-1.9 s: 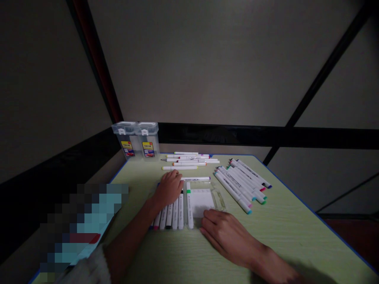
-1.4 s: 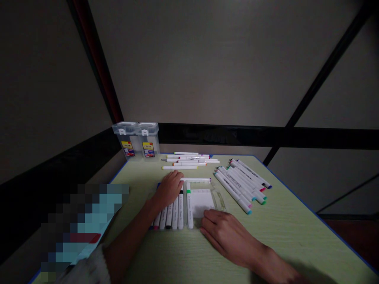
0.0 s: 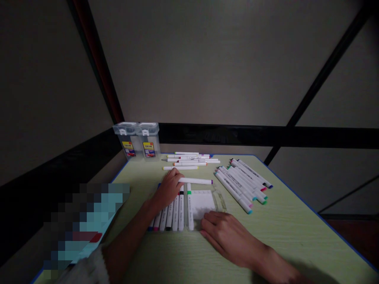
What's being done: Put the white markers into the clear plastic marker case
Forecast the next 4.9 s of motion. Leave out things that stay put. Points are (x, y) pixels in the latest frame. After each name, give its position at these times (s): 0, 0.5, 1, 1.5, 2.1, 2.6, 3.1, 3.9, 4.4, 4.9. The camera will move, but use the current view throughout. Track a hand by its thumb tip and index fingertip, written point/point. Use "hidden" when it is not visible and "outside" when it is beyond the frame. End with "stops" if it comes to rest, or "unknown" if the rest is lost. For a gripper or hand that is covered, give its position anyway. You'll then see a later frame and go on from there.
white marker with purple ends: (195, 181) (194, 180) (199, 180) (209, 188) (202, 204) (200, 208) (196, 208) stops
left hand: (183, 181)/(186, 182) (187, 189)/(187, 190) (194, 192)/(193, 196) (202, 200)/(201, 207) (201, 204)/(198, 214) (196, 204)/(196, 213) (195, 201)/(199, 195) (197, 203)/(201, 191) stops
right hand: (203, 231)/(206, 236) (203, 232)/(207, 237) (207, 225)/(199, 212) (210, 221)/(203, 194) (213, 221)/(198, 198) (214, 223)/(194, 202) (208, 221)/(194, 204) (209, 219)/(194, 203) (205, 228)/(192, 215) (202, 238)/(190, 228)

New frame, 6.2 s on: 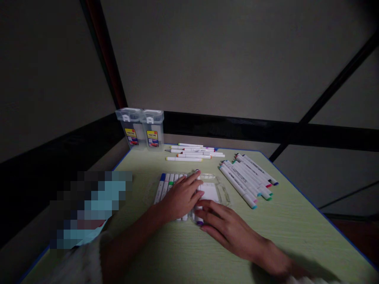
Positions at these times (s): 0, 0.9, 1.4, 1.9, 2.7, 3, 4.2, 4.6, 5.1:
white marker with purple ends: (198, 197) (199, 197) (198, 196) (198, 197) (197, 195) (197, 195) (202, 190) (213, 184) (225, 179)
left hand: (202, 193)/(206, 186) (202, 193)/(205, 187) (201, 192)/(204, 186) (200, 193)/(204, 186) (198, 191)/(201, 184) (199, 193)/(203, 180) (192, 188)/(197, 173) (178, 171)/(182, 166) (179, 170)/(183, 168)
right hand: (203, 228)/(193, 218) (204, 226)/(193, 218) (203, 226)/(193, 219) (204, 225)/(195, 216) (201, 222)/(193, 212) (201, 223)/(195, 215) (205, 217)/(201, 217) (216, 204)/(212, 204) (224, 195)/(221, 195)

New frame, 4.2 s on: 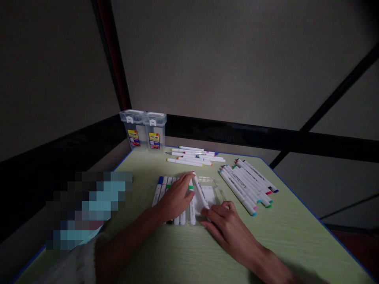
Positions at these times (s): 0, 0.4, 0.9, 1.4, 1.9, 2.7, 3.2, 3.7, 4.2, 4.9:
white marker with purple ends: (201, 194) (213, 188) (225, 185) stops
left hand: (192, 192)/(198, 177) (179, 174)/(183, 169) (180, 173)/(184, 171) (180, 174)/(185, 172) (180, 175)/(185, 173) (177, 171)/(181, 169) (171, 170)/(176, 163) (173, 170)/(174, 160) (175, 171)/(175, 161) (174, 170)/(175, 165)
right hand: (203, 222)/(200, 221) (215, 209)/(211, 209) (224, 200)/(220, 200) (230, 200)/(227, 203) (240, 200)/(236, 188) (240, 203)/(237, 191) (236, 200)/(236, 186) (236, 200)/(235, 186) stops

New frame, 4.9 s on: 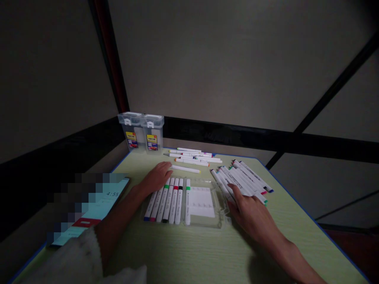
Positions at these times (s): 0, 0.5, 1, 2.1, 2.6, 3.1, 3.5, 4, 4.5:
white marker with yellow ends: (184, 169) (183, 173) (179, 173) (200, 168) (211, 176) (213, 182) (210, 180) (206, 185) (196, 199)
left hand: (171, 171)/(173, 167) (170, 169)/(172, 172) (165, 170)/(168, 170) (186, 175)/(186, 176) (195, 184)/(196, 184) (199, 190)/(201, 189) (194, 185)/(195, 182) (185, 176)/(184, 176) (184, 173)/(177, 170)
right hand: (232, 201)/(229, 187) (233, 201)/(229, 187) (232, 202)/(228, 188) (221, 211)/(210, 198) (213, 218)/(208, 189) (214, 216)/(211, 187) (225, 202)/(241, 175) (231, 199)/(223, 187) (212, 233)/(204, 217)

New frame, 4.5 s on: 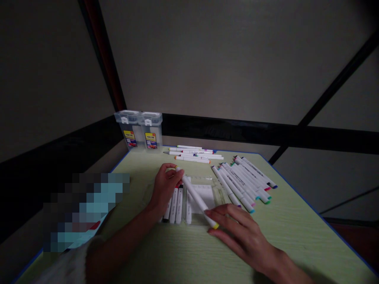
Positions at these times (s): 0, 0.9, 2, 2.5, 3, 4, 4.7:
white marker with yellow ends: (197, 197) (196, 202) (193, 204) stops
left hand: (184, 171)/(177, 169) (186, 177)/(188, 176) (182, 179)/(182, 180) (182, 180)/(185, 176) (181, 184)/(185, 172) (187, 184)/(187, 173) (188, 184)/(189, 175)
right hand: (214, 233)/(206, 216) (204, 236)/(199, 221) (202, 236)/(195, 223) (192, 240)/(187, 221) (194, 235)/(187, 218) (192, 234)/(186, 219) (191, 238)/(185, 224)

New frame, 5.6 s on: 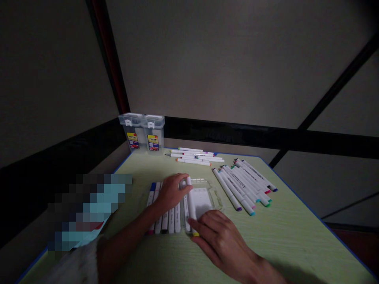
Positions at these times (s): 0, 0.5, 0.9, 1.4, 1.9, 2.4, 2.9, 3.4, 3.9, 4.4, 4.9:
white marker with yellow ends: (192, 205) (198, 196) (204, 189) (203, 191) (197, 200) (194, 203) (196, 199) (215, 191) (228, 192) (221, 208) (219, 200)
left hand: (189, 187)/(190, 177) (187, 180)/(187, 173) (181, 176)/(189, 169) (179, 177)/(188, 168) (179, 179)/(188, 174) (183, 175)/(185, 170) (184, 174)/(186, 172) (190, 176)/(188, 177) (203, 194)/(194, 195) (210, 236)/(210, 228) (215, 234)/(209, 219)
right hand: (193, 240)/(186, 224) (210, 227)/(198, 211) (230, 216)/(219, 201) (225, 219)/(215, 205) (209, 232)/(199, 217) (204, 237)/(196, 222) (212, 231)/(203, 216) (239, 204)/(238, 196) (256, 187)/(249, 180) (240, 188)/(237, 175) (220, 199)/(216, 199)

